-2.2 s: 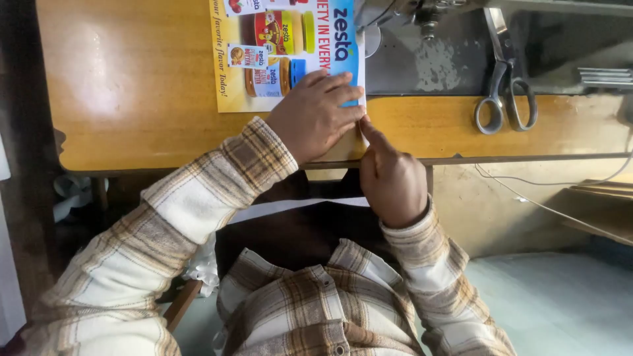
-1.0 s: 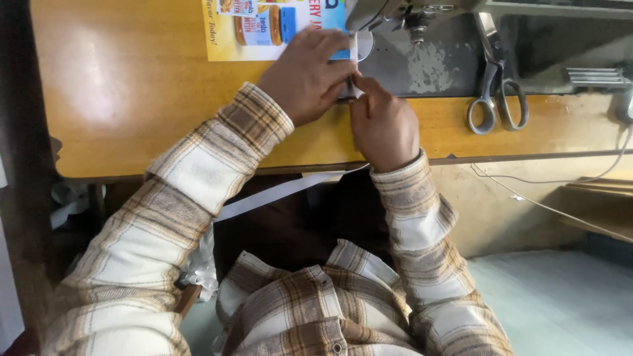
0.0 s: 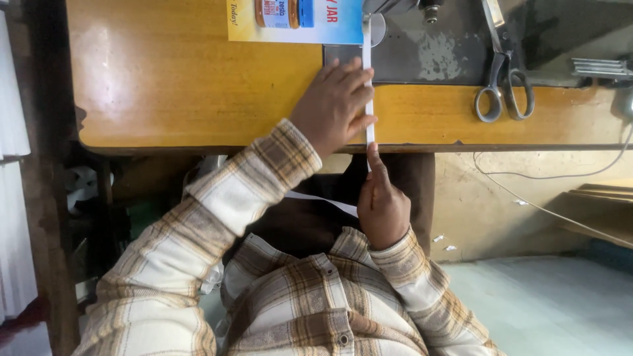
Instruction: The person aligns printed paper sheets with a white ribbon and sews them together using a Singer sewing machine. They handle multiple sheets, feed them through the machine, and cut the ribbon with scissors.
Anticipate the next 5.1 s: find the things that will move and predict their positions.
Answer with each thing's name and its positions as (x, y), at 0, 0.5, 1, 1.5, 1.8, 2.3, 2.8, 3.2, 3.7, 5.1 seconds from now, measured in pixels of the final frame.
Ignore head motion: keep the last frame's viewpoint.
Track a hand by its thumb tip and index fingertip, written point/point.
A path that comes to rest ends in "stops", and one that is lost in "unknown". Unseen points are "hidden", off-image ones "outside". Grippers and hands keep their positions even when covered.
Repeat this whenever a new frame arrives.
purple and orange Kadogo printed sheet: hidden hidden outside (33, 45) (275, 131) (310, 141) (309, 134) (309, 127) (308, 122) (306, 70)
long white ribbon: (370, 124) (374, 122) (368, 115) (370, 125) (372, 129) (376, 130) (377, 131) (375, 129) (373, 125) (372, 107)
left hand: (375, 120)/(371, 92) (274, 115)/(271, 92) outside (102, 76)/(103, 68) (348, 145)/(343, 140) (377, 163)/(364, 148) (364, 116)/(364, 105) (364, 113)/(372, 91) (378, 109)/(371, 87) (372, 84)/(366, 66)
right hand: (375, 178)/(375, 148) (375, 181)/(376, 150) (370, 171)/(372, 145) (371, 180)/(371, 151) (375, 181)/(375, 151) (392, 174)/(380, 145) (381, 176)/(381, 144) (376, 174)/(378, 146) (374, 174)/(373, 141) (374, 152)/(377, 121)

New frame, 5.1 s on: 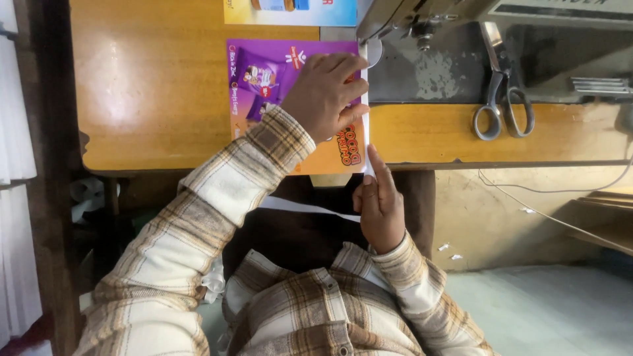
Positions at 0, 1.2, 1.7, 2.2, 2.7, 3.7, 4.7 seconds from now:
purple and orange Kadogo printed sheet: (297, 106) (295, 92) (294, 61) (293, 35) (291, 11) (294, 19) (294, 19)
long white ribbon: (367, 133) (365, 139) (364, 120) (363, 99) (367, 77) (367, 153) (370, 158)
left hand: (367, 110)/(361, 92) (368, 138)/(361, 104) (358, 129)/(363, 121) (356, 100)/(357, 91) (361, 96)/(364, 76) (366, 204)/(361, 197) (211, 272)/(210, 269)
right hand: (369, 179)/(372, 148) (370, 185)/(365, 152) (369, 151)/(362, 122) (369, 118)/(362, 96) (366, 101)/(365, 90) (373, 198)/(372, 177) (371, 206)/(372, 178)

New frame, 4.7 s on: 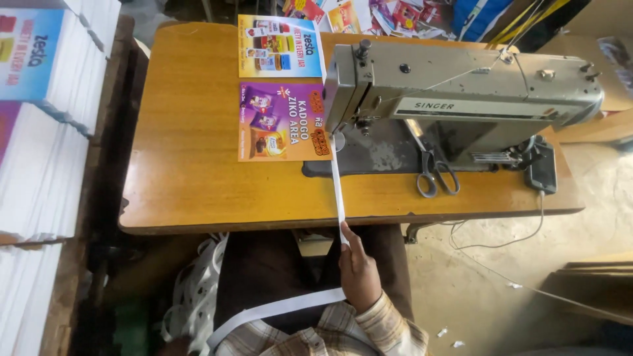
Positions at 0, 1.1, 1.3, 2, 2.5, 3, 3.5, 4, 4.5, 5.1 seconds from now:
yellow biscuit printed sheet: outside outside outside outside outside outside outside outside (258, 198) (288, 220)
left hand: (198, 347)/(196, 346) (348, 199)/(339, 172) (348, 201)/(340, 174) (348, 199)/(339, 180) (342, 233)/(344, 224) outside outside outside (305, 210)/(300, 201) (354, 232)/(340, 226)

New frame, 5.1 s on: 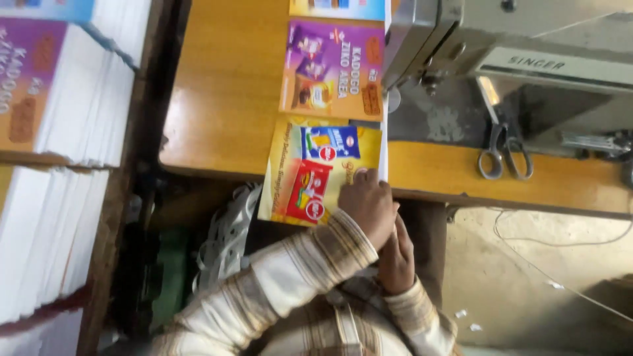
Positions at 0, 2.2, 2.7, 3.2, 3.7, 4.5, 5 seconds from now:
yellow biscuit printed sheet: (322, 173) (335, 162) (330, 164) stops
long white ribbon: (385, 176) (381, 145) stops
large grey-handled scissors: (500, 129) hidden (400, 161) outside outside outside outside
left hand: (394, 198)/(380, 189) (372, 165)/(371, 154) (363, 169)/(364, 157) (362, 164)/(362, 153) stops

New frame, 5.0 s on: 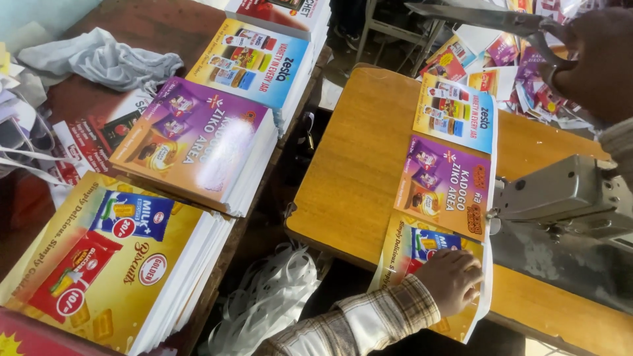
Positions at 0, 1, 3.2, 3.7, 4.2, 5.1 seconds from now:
long white ribbon: (488, 277) (488, 277) (488, 277) (488, 277) (488, 277) (490, 303)
large grey-handled scissors: (524, 24) (504, 24) hidden hidden (573, 295) (596, 290)
right hand: (538, 63)/(565, 47) (513, 61)/(541, 62) unknown

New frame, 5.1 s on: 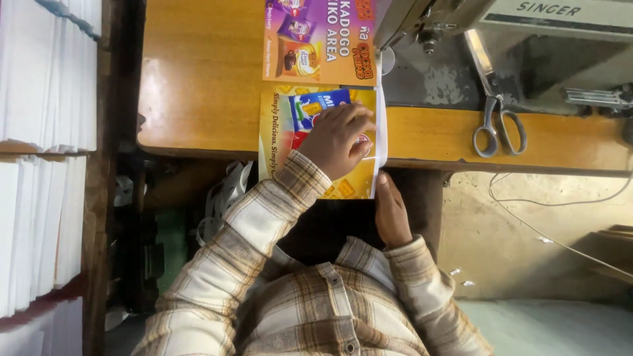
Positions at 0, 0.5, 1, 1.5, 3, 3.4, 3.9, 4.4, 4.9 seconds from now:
yellow biscuit printed sheet: (318, 143) (320, 144) (320, 145) (320, 145) (317, 143) (318, 132) (318, 112) (319, 102) (318, 100)
long white ribbon: (382, 148) (382, 159) (381, 161) (382, 159) (378, 147) (378, 136) (378, 121) (379, 134) (378, 135)
left hand: (370, 145)/(372, 131) (369, 141)/(372, 130) (372, 146)/(372, 134) (372, 146)/(374, 136) (388, 140)/(380, 113) (388, 130)/(378, 104) (382, 111)/(379, 84) (384, 105)/(376, 94) (382, 142)/(378, 116)
right hand: (377, 173)/(359, 168) (383, 190)/(379, 178) (382, 191)/(386, 166) (391, 179)/(388, 158) (378, 182)/(375, 159) (380, 171)/(378, 149) (382, 151)/(382, 130) (380, 177)/(383, 153) (378, 178)/(376, 155)

